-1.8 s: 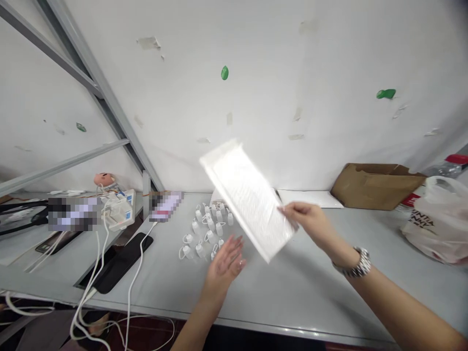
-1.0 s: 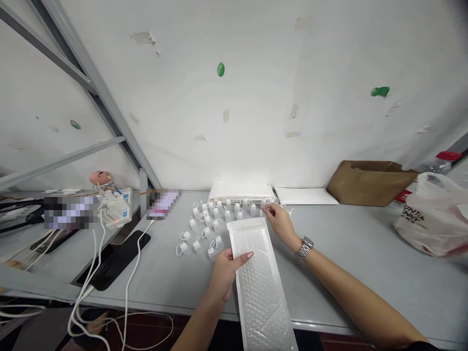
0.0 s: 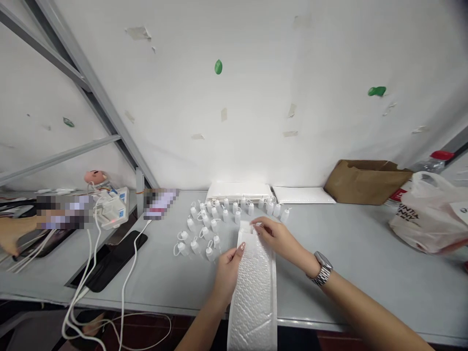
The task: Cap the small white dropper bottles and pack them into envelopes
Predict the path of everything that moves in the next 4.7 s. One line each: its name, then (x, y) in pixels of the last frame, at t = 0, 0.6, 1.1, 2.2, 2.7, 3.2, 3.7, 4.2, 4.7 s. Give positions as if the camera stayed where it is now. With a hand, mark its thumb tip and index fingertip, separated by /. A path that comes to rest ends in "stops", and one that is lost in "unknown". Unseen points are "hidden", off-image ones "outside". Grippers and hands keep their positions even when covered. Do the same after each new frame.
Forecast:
small white dropper bottle: (251, 208) (251, 208) (251, 208) (249, 205) (245, 218) hidden hidden hidden hidden
small white dropper bottle: (238, 214) (238, 214) (238, 214) (238, 214) (238, 214) (238, 214) (237, 214) (246, 223) (254, 229)
left hand: (247, 245)/(250, 260) (239, 240)/(247, 252) (241, 242)/(248, 254) (247, 255)/(246, 251) (248, 252)/(246, 247) (236, 243)/(242, 258) (247, 257)/(246, 257) (245, 255)/(243, 252) (251, 260)/(250, 259)
right hand: (256, 226)/(251, 223) (255, 226)/(251, 224) (257, 222)/(252, 224) (252, 196)/(251, 202) (252, 212)/(250, 217) (238, 229)/(256, 240) (235, 207)/(236, 211) (259, 219)/(255, 223) (263, 217)/(262, 223)

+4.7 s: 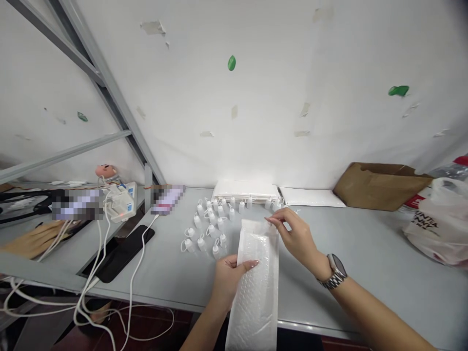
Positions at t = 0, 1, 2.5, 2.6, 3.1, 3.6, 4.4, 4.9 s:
white bubble envelope: (255, 288) (255, 287) hidden (379, 174) (317, 191) stops
white bubble envelope: hidden hidden hidden hidden (244, 187) (244, 187) (256, 156) (287, 286)
left hand: (259, 261)/(257, 260) (244, 247)/(253, 254) (265, 259)/(258, 234) (259, 256)/(256, 236) (255, 263)/(258, 254) (254, 268)/(259, 260) (218, 257)/(211, 260) (217, 249)/(215, 246)
right hand: (272, 218)/(271, 223) (267, 231)/(256, 231) unknown

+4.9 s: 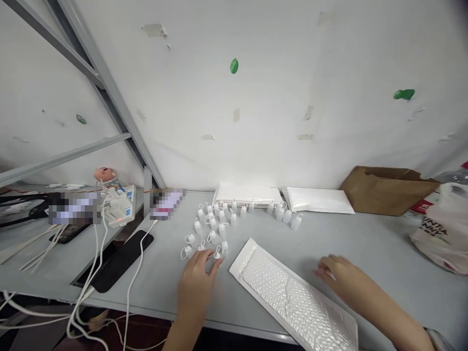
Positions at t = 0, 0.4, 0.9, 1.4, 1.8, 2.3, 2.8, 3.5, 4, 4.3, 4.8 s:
white bubble envelope: (292, 297) (291, 303) (291, 308) (294, 309) (291, 305) (293, 310) (295, 309) (293, 311) (297, 311) (301, 314) (279, 259)
small white dropper bottle: (219, 254) (213, 262) (235, 257) hidden hidden hidden hidden hidden hidden hidden hidden
small white dropper bottle: (225, 248) (225, 248) (225, 248) (225, 248) (224, 247) (237, 251) hidden hidden hidden hidden hidden
small white dropper bottle: (203, 249) (203, 249) (203, 249) (203, 249) (203, 249) (203, 249) (203, 249) (200, 251) (244, 259) hidden hidden
left hand: (218, 257)/(216, 254) (218, 263)/(213, 257) (237, 258)/(235, 254) (254, 265)/(261, 274) (227, 248)/(223, 235) (238, 250)/(234, 243) (257, 263)/(268, 268) (207, 248)/(208, 249) (242, 250)/(239, 249) (250, 258)/(254, 265) (283, 275)/(273, 251)
right hand: (311, 268)/(318, 278) (257, 256)/(246, 256) (262, 258)/(255, 264) (265, 257)/(260, 266) (266, 256)/(259, 266) (264, 257)/(257, 268) (266, 257)/(260, 266) (266, 259)/(259, 267) (266, 258)/(260, 265) (265, 255)/(259, 263) (290, 223)/(283, 224)

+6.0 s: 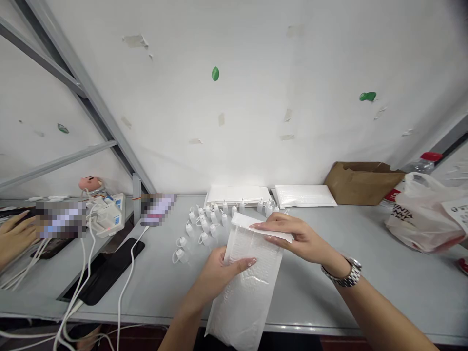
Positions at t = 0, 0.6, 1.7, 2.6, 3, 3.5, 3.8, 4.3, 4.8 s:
white bubble envelope: (247, 281) (353, 184) (303, 188) stops
white bubble envelope: (238, 193) (238, 193) (238, 193) (252, 171) (254, 253) (280, 269) (284, 269) (283, 281) (287, 286)
small white dropper bottle: (282, 216) (282, 216) (282, 216) (282, 216) (282, 216) (282, 216) (277, 214) (244, 230) (242, 234)
left hand: (256, 258)/(256, 255) (235, 256)/(237, 248) (226, 264)/(232, 263) (224, 264)/(227, 254) (189, 249)/(208, 229) (223, 255)/(218, 240) (239, 257)/(231, 245) (234, 242)/(233, 254) (237, 244)/(236, 257)
right hand: (271, 237)/(254, 226) (375, 168)/(384, 164) (255, 191)/(256, 188) (286, 172)/(291, 179) (312, 253)/(301, 254) (290, 225)/(292, 213) (274, 210)/(277, 214) (244, 234)/(239, 228) (241, 237)/(237, 234)

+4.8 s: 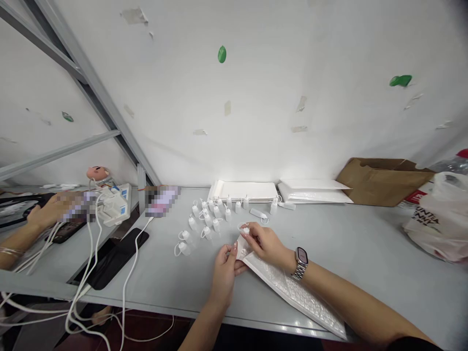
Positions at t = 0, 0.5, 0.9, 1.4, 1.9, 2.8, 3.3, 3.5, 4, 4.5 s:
white bubble envelope: (291, 287) (294, 289) (291, 296) (284, 268) (288, 270) (294, 291) (295, 294) (296, 300) (295, 306) (297, 308)
small white dropper bottle: (246, 233) (245, 247) hidden hidden hidden hidden hidden hidden hidden hidden
small white dropper bottle: (274, 207) (274, 207) (274, 207) (274, 206) (263, 208) (250, 245) (250, 252) (248, 257) (257, 258) (256, 258)
left hand: (240, 242)/(239, 254) (239, 244)/(237, 257) (236, 244)/(234, 257) (233, 245)/(230, 242) (238, 246)/(241, 244) (244, 249)/(249, 246) (245, 249)/(250, 249) (245, 250)/(250, 250) (247, 251)/(241, 242) (247, 251)/(240, 242)
right hand: (245, 234)/(241, 230) (241, 238)/(250, 252) (240, 262)/(255, 269) (270, 202)/(272, 199) (266, 208)/(266, 212) (247, 231)/(242, 235) (253, 237)/(243, 240) (247, 241)/(241, 247) (251, 242)/(249, 249) (253, 243)/(250, 253)

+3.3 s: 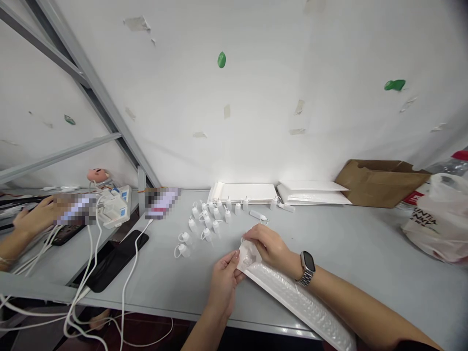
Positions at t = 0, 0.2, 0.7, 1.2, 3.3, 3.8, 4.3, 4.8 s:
white bubble envelope: (295, 295) (295, 301) (294, 308) (296, 309) hidden (249, 305) (204, 292) (227, 263)
small white dropper bottle: (249, 253) (247, 258) (257, 259) (256, 258) hidden hidden hidden hidden
left hand: (244, 250)/(249, 250) (244, 251)/(249, 251) (246, 252)/(241, 243) (247, 252)/(240, 243) unknown
right hand: (253, 238)/(242, 241) (247, 242)/(241, 248) (250, 243)/(248, 250) (252, 244)/(249, 254) (280, 321)/(254, 310) (287, 267)/(265, 258) (266, 211)/(265, 209) (259, 212)/(262, 211)

